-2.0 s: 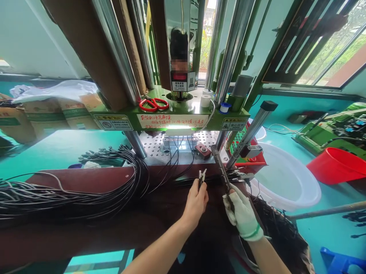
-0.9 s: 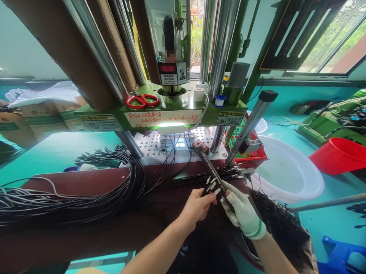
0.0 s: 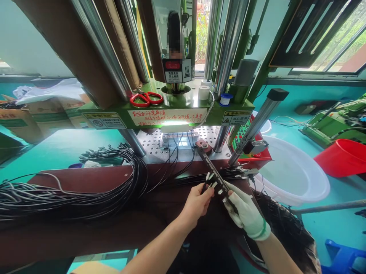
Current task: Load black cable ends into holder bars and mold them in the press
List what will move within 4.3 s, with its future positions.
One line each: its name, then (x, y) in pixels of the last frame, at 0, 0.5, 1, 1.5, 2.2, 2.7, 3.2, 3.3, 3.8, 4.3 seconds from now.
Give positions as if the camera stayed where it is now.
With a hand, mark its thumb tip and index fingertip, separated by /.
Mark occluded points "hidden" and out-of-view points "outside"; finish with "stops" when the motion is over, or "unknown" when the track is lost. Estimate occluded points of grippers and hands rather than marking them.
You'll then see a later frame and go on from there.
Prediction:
bunch of black cables: (209, 185) (209, 187) (199, 178) (209, 184) (206, 183) (206, 184) (205, 186) (205, 184) (211, 188) (208, 185)
left hand: (217, 186)/(212, 195) (215, 188)/(209, 198) (198, 175)/(206, 181) (208, 184)/(212, 186) (202, 177)/(207, 181) (200, 178)/(203, 185) (202, 179)/(203, 186) (205, 182)/(203, 183) (155, 169)/(164, 175) (203, 174)/(197, 180)

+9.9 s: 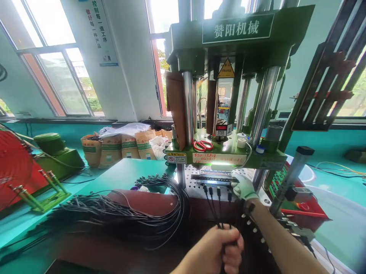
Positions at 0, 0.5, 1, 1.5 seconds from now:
long metal holder bar: (214, 179) (233, 191) (229, 193) (229, 196)
bunch of black cables: (250, 234) (250, 234) (250, 234) (258, 237)
bunch of black cables: (220, 212) (139, 177) (156, 180) hidden
left hand: (236, 229)/(237, 241) (144, 167)/(145, 172) (162, 172)/(158, 179) (239, 261)/(234, 267)
right hand: (235, 172)/(233, 176) (255, 190)/(254, 191) (254, 204)/(249, 202) (300, 265)/(287, 254)

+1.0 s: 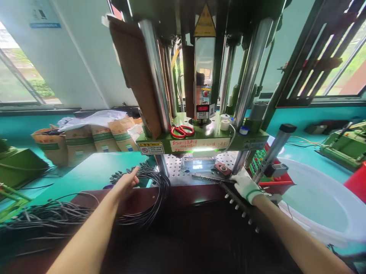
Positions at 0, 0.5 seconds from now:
bunch of black cables: (234, 209) (241, 214)
left hand: (138, 166)/(135, 175) (223, 244)/(218, 249)
right hand: (237, 184)/(233, 182) (275, 230)/(264, 223)

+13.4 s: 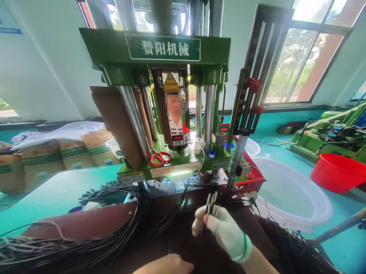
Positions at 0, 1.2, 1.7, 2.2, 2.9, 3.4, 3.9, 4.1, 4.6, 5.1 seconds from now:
long metal holder bar: hidden hidden (198, 187) (198, 187) (198, 187) (201, 186) (203, 185) (205, 192) (218, 204) (218, 202)
bunch of black cables: (210, 209) (220, 248) (201, 259) (207, 244) (214, 226) (214, 231) (203, 218) (204, 220) (219, 225) (221, 228)
left hand: outside/(191, 273) (228, 257)/(225, 264) (200, 272)/(198, 259) unknown
right hand: (206, 216)/(198, 217) (207, 226)/(208, 239) (200, 232)/(192, 232) (228, 190)/(225, 189) (218, 218)/(210, 209) (211, 225)/(202, 211) (211, 187)/(207, 182) (214, 198)/(211, 193) (229, 214)/(228, 226) (230, 218)/(222, 214)

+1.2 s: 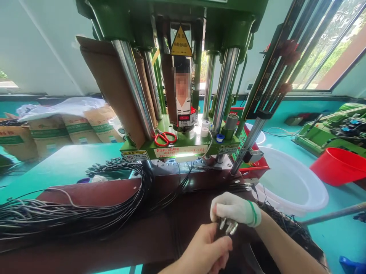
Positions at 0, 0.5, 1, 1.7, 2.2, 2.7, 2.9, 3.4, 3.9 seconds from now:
long metal holder bar: hidden (205, 171) (205, 171) (205, 171) (206, 170) (207, 169) (209, 175) (224, 188) (224, 187)
bunch of black cables: (224, 229) (205, 238) (212, 225) (220, 209) (218, 212) (206, 199) (208, 202) (223, 208) (224, 210)
left hand: (232, 237)/(228, 243) (204, 249)/(203, 237) unknown
right hand: (212, 208)/(212, 220) (206, 214)/(197, 213) (235, 176)/(231, 174) (225, 203)/(216, 193) (216, 208)/(206, 193) (215, 171)/(210, 167) (217, 182)/(214, 177) (234, 199)/(231, 209) (234, 202)/(225, 197)

